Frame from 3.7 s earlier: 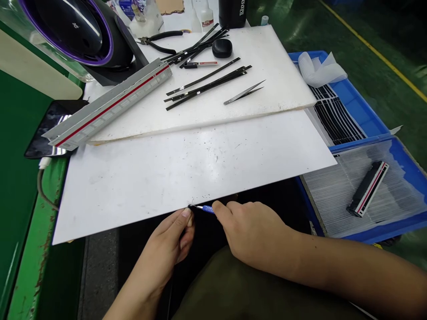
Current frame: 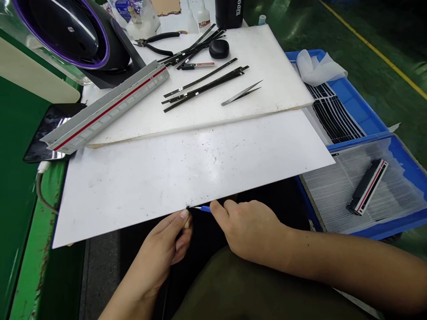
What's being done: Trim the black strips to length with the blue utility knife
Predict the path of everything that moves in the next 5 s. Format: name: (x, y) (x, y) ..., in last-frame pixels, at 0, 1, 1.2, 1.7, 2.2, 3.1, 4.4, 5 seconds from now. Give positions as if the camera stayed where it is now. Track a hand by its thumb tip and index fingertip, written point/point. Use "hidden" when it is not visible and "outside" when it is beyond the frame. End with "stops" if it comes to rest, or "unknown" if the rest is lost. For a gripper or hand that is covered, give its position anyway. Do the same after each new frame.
thin black strip: (173, 259) (173, 259) (171, 257) (171, 255) (170, 265) (169, 266) (170, 270) (175, 272)
right hand: (230, 221)/(213, 205) (228, 223)/(213, 206) (229, 218)/(220, 208) (224, 219)/(219, 215) (221, 221)/(215, 217) (227, 221)/(215, 215) (228, 225)/(212, 207) (220, 233)/(206, 208)

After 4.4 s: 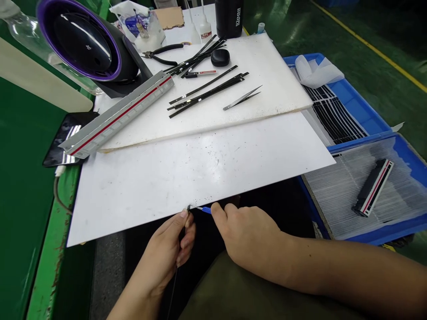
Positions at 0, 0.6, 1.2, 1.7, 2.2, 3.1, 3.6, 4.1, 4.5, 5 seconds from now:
blue utility knife: (207, 210) (206, 215) (204, 214) (202, 215) (203, 215) (205, 209) (206, 209) (205, 209) (221, 206) (210, 209)
thin black strip: (177, 267) (181, 268) (179, 266) (179, 268) (181, 272) (173, 266) (173, 266) (173, 264) (168, 255) (170, 256)
left hand: (190, 207)/(190, 228) (191, 208)/(192, 228) (191, 207)/(191, 228) (192, 207)/(190, 227) (190, 208)/(190, 227) (190, 208)/(190, 229) (190, 207)/(189, 229) (190, 209)/(188, 229) (180, 218)/(177, 240) (185, 213)/(188, 227)
right hand: (232, 223)/(215, 207) (224, 232)/(210, 207) (225, 235)/(210, 210) (224, 234)/(209, 209) (226, 233)/(210, 209) (229, 224)/(212, 207) (229, 224)/(213, 207) (229, 226)/(212, 206) (232, 216)/(223, 209) (224, 220)/(216, 211)

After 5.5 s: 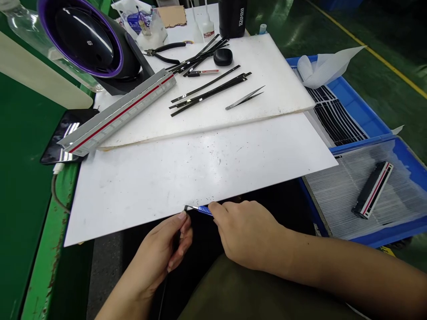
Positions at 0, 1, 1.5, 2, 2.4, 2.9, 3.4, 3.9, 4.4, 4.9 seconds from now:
blue utility knife: (206, 211) (204, 210) (203, 210) (213, 209) (206, 210) (204, 208) (201, 209) (204, 210) (199, 214) (197, 215)
thin black strip: (170, 262) (170, 264) (169, 263) (171, 258) (170, 268) (170, 266) (169, 266) (170, 271) (174, 269) (175, 271)
right hand: (222, 220)/(213, 211) (228, 226)/(213, 211) (226, 227)/(211, 205) (229, 222)/(221, 212) (228, 224)/(216, 214) (227, 225)/(214, 211) (224, 225)/(211, 205) (226, 227)/(214, 211) (222, 233)/(209, 215) (209, 238)/(203, 213)

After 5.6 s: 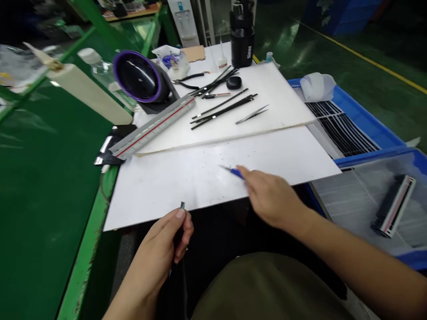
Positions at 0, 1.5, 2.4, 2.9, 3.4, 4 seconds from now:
blue utility knife: (238, 173) (239, 178) (242, 160) (241, 158) (247, 163) (247, 163)
thin black strip: (182, 262) (204, 244) (203, 241) (203, 236) (213, 225) (229, 191)
left hand: (189, 207)/(191, 228) (216, 203)/(222, 232) (213, 200)/(215, 223) (210, 201)/(215, 223) (222, 206)/(233, 229) (120, 153)/(116, 151)
right hand: (248, 186)/(236, 169) (223, 185)/(228, 192) (248, 167)/(238, 151) (247, 163)/(240, 151) (217, 199)/(216, 210) (280, 151)/(277, 150)

